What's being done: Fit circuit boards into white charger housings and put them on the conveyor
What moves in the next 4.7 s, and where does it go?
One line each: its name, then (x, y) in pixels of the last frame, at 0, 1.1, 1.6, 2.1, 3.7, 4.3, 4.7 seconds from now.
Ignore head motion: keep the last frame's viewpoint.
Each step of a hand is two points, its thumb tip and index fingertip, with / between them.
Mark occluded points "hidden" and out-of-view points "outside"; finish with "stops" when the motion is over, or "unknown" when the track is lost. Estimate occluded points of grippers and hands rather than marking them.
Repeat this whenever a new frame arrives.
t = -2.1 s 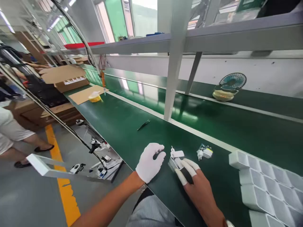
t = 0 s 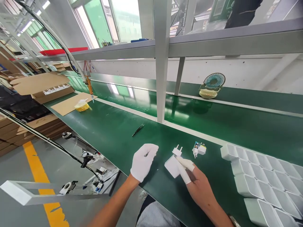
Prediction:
white charger housing with circuit board and plug: (174, 165) (175, 156) (173, 151) (171, 155) hidden hidden hidden
white charger housing with circuit board and plug: hidden outside outside (268, 135) (123, 130) (125, 122) (126, 117)
left hand: (155, 149)/(157, 150) (178, 149)/(175, 139) (240, 136)/(241, 128) (274, 145)/(267, 133) (126, 125)/(123, 122) unknown
right hand: (180, 170)/(176, 162) (175, 174)/(176, 168) (173, 166)/(176, 166) (169, 161)/(176, 163) unknown

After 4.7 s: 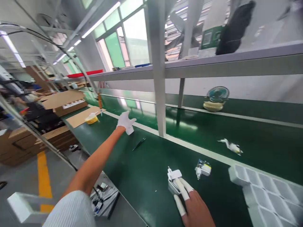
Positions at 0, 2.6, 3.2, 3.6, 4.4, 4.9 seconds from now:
white charger housing with circuit board and plug: hidden (176, 183) (178, 182) (175, 180) (172, 187) (174, 189)
left hand: (136, 118)/(132, 113) (173, 196)/(176, 191) (180, 193)/(183, 193) (174, 198)/(182, 195) (178, 195)/(166, 169) (179, 196)/(168, 170)

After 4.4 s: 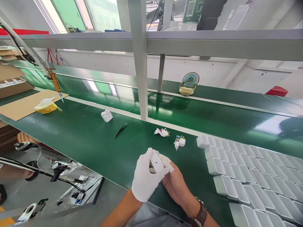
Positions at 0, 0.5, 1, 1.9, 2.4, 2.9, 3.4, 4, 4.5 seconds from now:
white charger housing with circuit board and plug: (157, 163) (159, 164) (163, 155) (163, 169) (166, 169) (164, 167) stops
left hand: (162, 167)/(151, 149) (164, 168)/(153, 150) (148, 161)/(147, 151) (165, 175)/(161, 156) (172, 175)/(161, 153) (169, 173)/(161, 151) (157, 156)/(159, 151) (161, 167)/(158, 150) (157, 157)/(158, 151)
right hand: (164, 159)/(158, 153) (163, 161)/(157, 157) (165, 164)/(163, 154) (170, 163)/(163, 156) (169, 169)/(162, 163) (169, 167)/(164, 162) (169, 165)/(162, 165) (172, 163)/(165, 158) (170, 164)/(162, 160)

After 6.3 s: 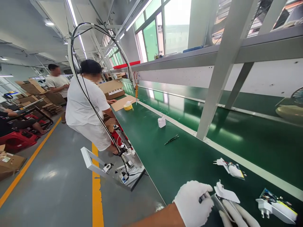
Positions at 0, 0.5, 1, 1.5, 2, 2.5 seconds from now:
white charger housing with circuit board and plug: hidden (225, 195) (230, 201) (242, 212) (239, 210) (212, 193)
left hand: (211, 204)/(215, 199) (222, 216)/(223, 195) (226, 214)/(220, 186) (246, 225)/(227, 185) (236, 218)/(229, 186) (214, 196)/(217, 184)

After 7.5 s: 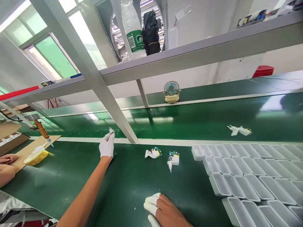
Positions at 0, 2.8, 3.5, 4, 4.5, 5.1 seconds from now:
circuit board with white plug: (240, 131) (185, 137) (182, 152) stops
circuit board with white plug: hidden outside outside outside (241, 125) (218, 121)
left hand: (114, 134)/(114, 134) (189, 142)/(187, 133) unknown

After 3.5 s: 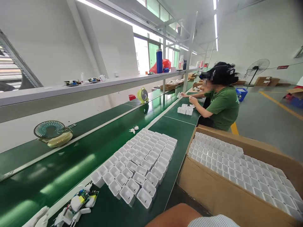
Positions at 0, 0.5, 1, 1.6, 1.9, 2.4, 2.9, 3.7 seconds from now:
circuit board with white plug: (134, 129) (134, 129) (118, 140) (95, 149) (38, 212) outside outside hidden
empty white charger housing: (127, 195) (127, 195) (127, 195) (127, 195) (127, 195) (127, 195) (127, 195) (127, 208)

